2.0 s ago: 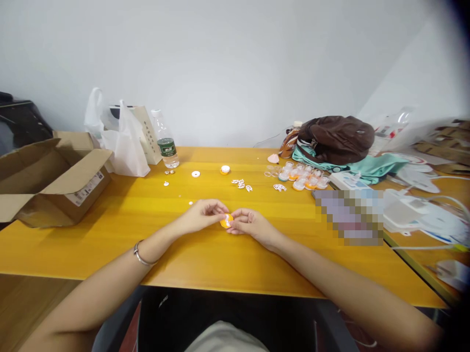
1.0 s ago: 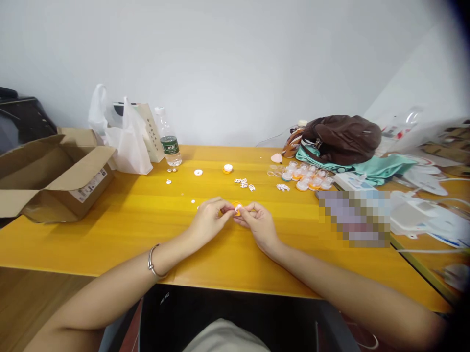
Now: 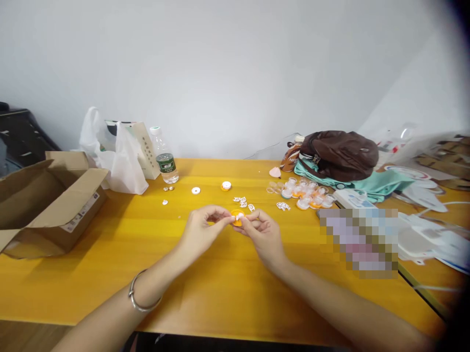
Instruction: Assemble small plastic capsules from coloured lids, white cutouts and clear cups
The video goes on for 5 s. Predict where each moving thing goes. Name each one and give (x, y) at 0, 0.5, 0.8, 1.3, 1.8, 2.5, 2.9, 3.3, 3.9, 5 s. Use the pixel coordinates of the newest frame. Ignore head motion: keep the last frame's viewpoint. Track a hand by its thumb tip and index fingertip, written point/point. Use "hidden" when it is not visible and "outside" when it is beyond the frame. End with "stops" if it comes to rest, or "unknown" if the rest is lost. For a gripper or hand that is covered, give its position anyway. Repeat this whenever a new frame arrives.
orange capsule lid: (237, 218) (235, 203) (233, 204) (230, 209) (238, 234) (238, 246) (239, 249) (241, 251) (242, 255) (244, 242)
left hand: (233, 219)/(231, 220) (231, 206)/(230, 208) (229, 206)/(225, 209) (228, 210)/(224, 208) (232, 232)/(244, 229) (233, 241)/(237, 242) (236, 245)/(235, 244) (237, 247)/(238, 250) (235, 248)/(231, 251) (237, 244)/(238, 246)
right hand: (240, 217)/(247, 221) (237, 202)/(243, 208) (235, 203)/(241, 209) (234, 209)/(230, 205) (237, 235)/(239, 229) (237, 245)/(238, 244) (239, 248)/(239, 249) (241, 250)/(240, 252) (241, 253)/(239, 254) (245, 241)/(240, 242)

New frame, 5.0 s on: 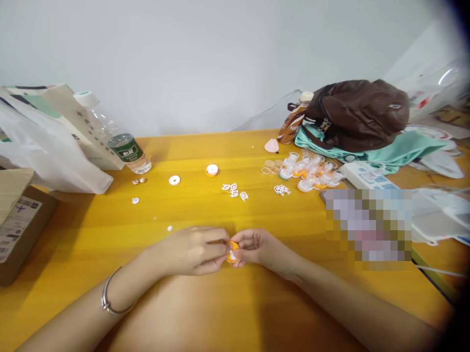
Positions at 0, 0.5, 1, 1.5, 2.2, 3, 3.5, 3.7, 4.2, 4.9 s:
orange capsule lid: (233, 253) (234, 234) (231, 232) (231, 236) (232, 237) (232, 236) (230, 244) (230, 246) (230, 247) (230, 232)
left hand: (223, 259)/(226, 258) (230, 230)/(231, 225) (230, 227)/(229, 225) (231, 231)/(229, 231) (231, 231)/(235, 225) (231, 229)/(236, 229) (226, 242)/(235, 243) (228, 245)/(234, 245) (225, 244)/(232, 248) (225, 225)/(231, 221)
right hand: (233, 256)/(229, 250) (233, 240)/(233, 233) (236, 236)/(229, 229) (236, 238)/(229, 232) (233, 239)/(230, 236) (233, 242)/(232, 236) (230, 247)/(231, 242) (229, 251)/(230, 246) (230, 251)/(230, 245) (239, 237)/(231, 229)

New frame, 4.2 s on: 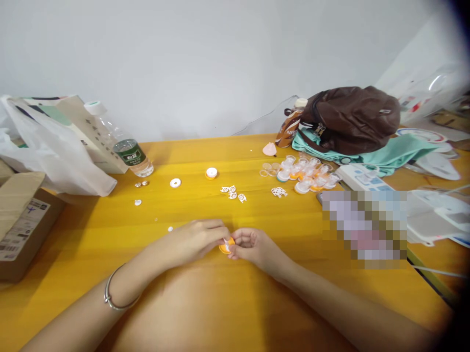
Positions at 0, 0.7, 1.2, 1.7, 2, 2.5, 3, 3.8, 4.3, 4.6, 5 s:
orange capsule lid: (227, 245) (227, 231) (227, 229) (229, 231) (232, 224) (238, 219) stops
white round plastic cup: (211, 172) (211, 172) (211, 172) (211, 172) (211, 172) (213, 171) (225, 213) (236, 224) stops
left hand: (222, 242)/(229, 247) (223, 224)/(228, 221) (225, 222)/(228, 222) (227, 225)/(228, 224) (217, 197)/(217, 194) (213, 174)/(214, 171) (225, 221)/(227, 206) (236, 231)/(238, 215) (235, 234)/(239, 216) (235, 233)/(235, 217) (234, 232)/(240, 216)
right hand: (227, 250)/(227, 245) (235, 236)/(228, 229) (236, 230)/(229, 227) (239, 226)/(232, 227) (242, 222)/(235, 221) (248, 218)/(240, 217) (251, 218)/(245, 214) (248, 224)/(243, 220) stops

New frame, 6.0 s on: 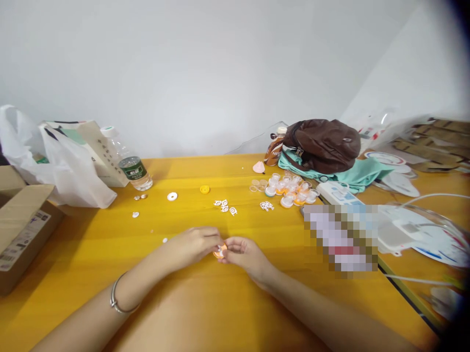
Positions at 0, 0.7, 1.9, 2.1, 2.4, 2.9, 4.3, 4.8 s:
orange capsule lid: (220, 251) (220, 253) (226, 230) (225, 233) (225, 234) (225, 232) (223, 236) (223, 238)
white round plastic cup: hidden hidden (207, 244) (207, 244) (207, 244) (208, 234) (216, 238) (215, 241)
left hand: (219, 247)/(223, 250) (212, 254)/(218, 255) (221, 232)/(221, 227) (227, 236)/(224, 235) (224, 237)/(221, 233) (210, 242)/(214, 229) (218, 248)/(222, 234) (215, 250)/(217, 236)
right hand: (220, 251)/(220, 249) (221, 254)/(220, 251) (235, 231)/(231, 229) (233, 234)/(230, 231) (233, 235)/(230, 233) (234, 233)/(229, 230) (229, 243)/(223, 237) (228, 245)/(227, 240)

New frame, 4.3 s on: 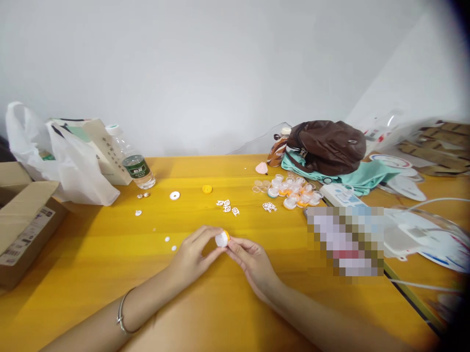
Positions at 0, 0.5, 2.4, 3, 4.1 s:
left hand: (220, 248)/(225, 234) (218, 250)/(220, 236) (106, 243)/(129, 229) (141, 211)/(142, 208) (167, 239)/(169, 240)

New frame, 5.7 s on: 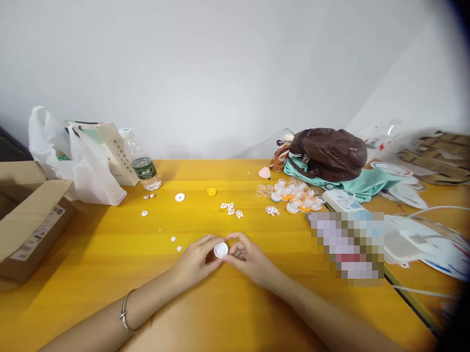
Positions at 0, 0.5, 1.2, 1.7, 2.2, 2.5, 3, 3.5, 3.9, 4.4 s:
round white lattice cutout: (269, 209) (269, 209) (258, 215) (233, 229) (222, 229) (220, 235) (220, 234) (220, 234) (219, 235) (216, 244)
small white figure cutout: (224, 205) (224, 205) (225, 206) (218, 208) (217, 230) (218, 232) (219, 232) (217, 231) (218, 233) (215, 239)
left hand: (222, 257)/(227, 243) (220, 258)/(227, 242) (222, 214)/(226, 206) (218, 212)/(220, 209) (217, 235)/(219, 227) (218, 234)/(219, 230) (218, 234)/(219, 231) (217, 234)/(216, 232) (216, 237)/(223, 227) (215, 237)/(217, 234)
right hand: (226, 254)/(226, 240) (271, 211)/(271, 208) (261, 215)/(261, 220) (237, 230)/(236, 230) (223, 234)/(223, 228) (220, 237)/(221, 233) (220, 237)/(219, 232) (220, 239)/(218, 233) (220, 239)/(218, 233) (219, 243)/(215, 238)

